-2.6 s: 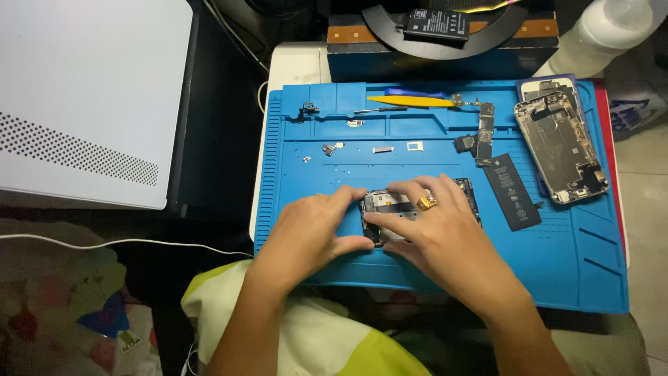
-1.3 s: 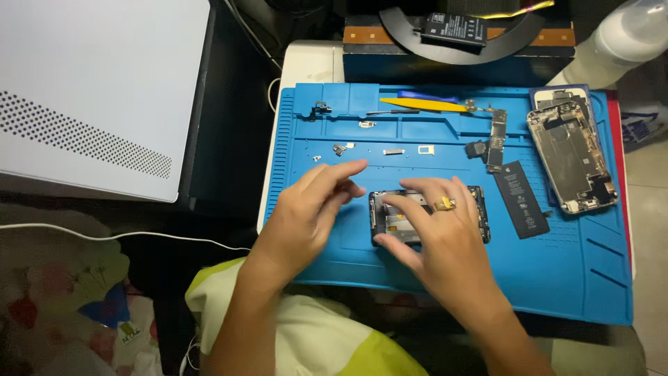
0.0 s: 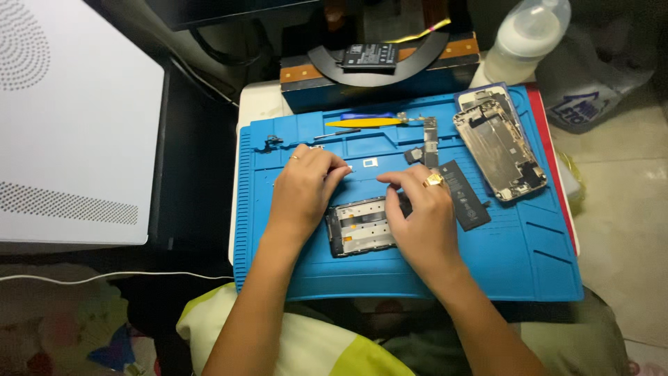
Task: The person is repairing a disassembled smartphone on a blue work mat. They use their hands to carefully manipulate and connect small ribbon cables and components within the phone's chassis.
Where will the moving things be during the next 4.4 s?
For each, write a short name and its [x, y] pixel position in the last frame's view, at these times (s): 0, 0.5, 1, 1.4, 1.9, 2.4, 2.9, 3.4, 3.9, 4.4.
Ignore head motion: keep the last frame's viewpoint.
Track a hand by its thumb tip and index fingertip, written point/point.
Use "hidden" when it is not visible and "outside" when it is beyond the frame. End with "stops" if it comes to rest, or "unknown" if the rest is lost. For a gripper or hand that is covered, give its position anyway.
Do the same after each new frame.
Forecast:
small silver metal bracket: hidden hidden [346, 204] [349, 207] [349, 209] [347, 210] [329, 213] stops
left hand: [346, 166]/[340, 169] [348, 171]/[340, 174] [339, 199]/[336, 201] [339, 199]/[336, 202] [342, 202]/[338, 205] [342, 203]/[339, 203] [318, 199]/[311, 202] [323, 201]/[313, 205] [325, 203]/[319, 203] [326, 203]/[328, 200]
right hand: [394, 188]/[378, 180] [389, 189]/[378, 178] [354, 208]/[355, 198] [357, 206]/[353, 203] [359, 203]/[355, 207] [352, 212]/[355, 198] [332, 227]/[333, 227] stops

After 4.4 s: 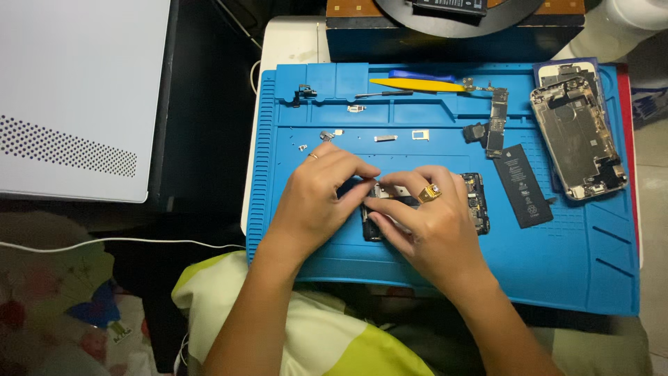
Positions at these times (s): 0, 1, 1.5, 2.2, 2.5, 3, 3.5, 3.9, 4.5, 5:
left hand: [371, 178]/[376, 176] [368, 183]/[379, 181] [369, 182]/[376, 174] [374, 180]/[380, 178] [379, 183]/[377, 178] [368, 182]/[375, 182] [355, 168]/[364, 161] [356, 178]/[362, 173] [357, 181]/[364, 179] [360, 184]/[367, 183]

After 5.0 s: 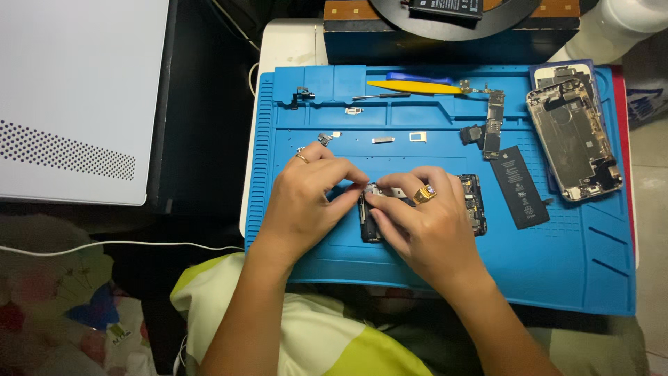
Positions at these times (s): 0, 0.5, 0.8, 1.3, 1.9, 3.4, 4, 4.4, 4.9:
left hand: [358, 185]/[364, 184] [362, 188]/[368, 187] [374, 183]/[375, 185] [364, 187]/[374, 194] [372, 184]/[372, 189] [376, 187]/[372, 190] [369, 186]/[375, 190] stops

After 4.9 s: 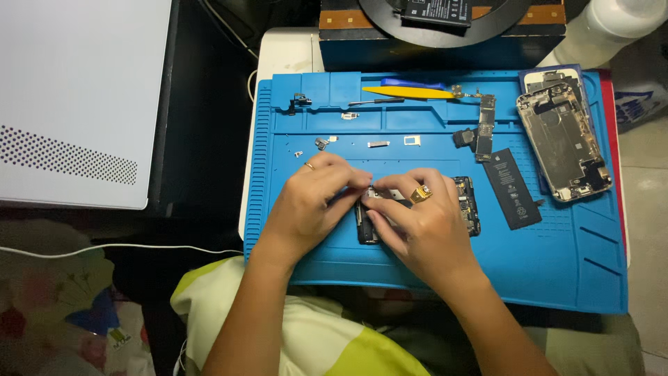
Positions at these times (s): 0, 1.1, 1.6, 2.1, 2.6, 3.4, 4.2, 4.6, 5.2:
left hand: [364, 189]/[367, 189] [363, 187]/[365, 183] [362, 184]/[357, 181] [362, 187]/[360, 184] [366, 202]/[361, 199] [369, 205]/[360, 205] [374, 209]/[373, 205] [367, 209]/[379, 203] [381, 209]/[378, 205]
right hand: [373, 210]/[370, 208] [372, 209]/[371, 208] [372, 211]/[372, 209] [378, 211]/[383, 195] [366, 221]/[385, 187] stops

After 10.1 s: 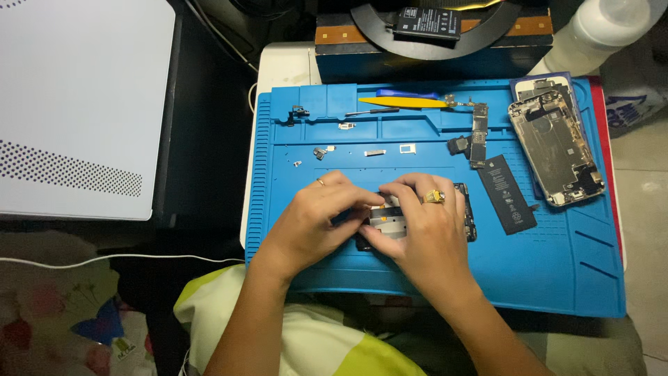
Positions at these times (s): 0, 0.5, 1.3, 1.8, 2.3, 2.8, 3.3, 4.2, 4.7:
left hand: [365, 213]/[380, 204] [361, 181]/[365, 176] [372, 178]/[377, 170] [382, 192]/[387, 192] [383, 195]/[389, 194] [384, 197]/[388, 198] [383, 196]/[391, 197] [372, 218]/[380, 210] [373, 223]/[379, 215]
right hand: [366, 225]/[384, 194] [393, 253]/[387, 199] [398, 208]/[404, 183] [395, 201]/[397, 192] [400, 196]/[401, 197] [398, 198]/[402, 199] [399, 197]/[401, 200] [386, 247]/[391, 195] [386, 246]/[390, 196]

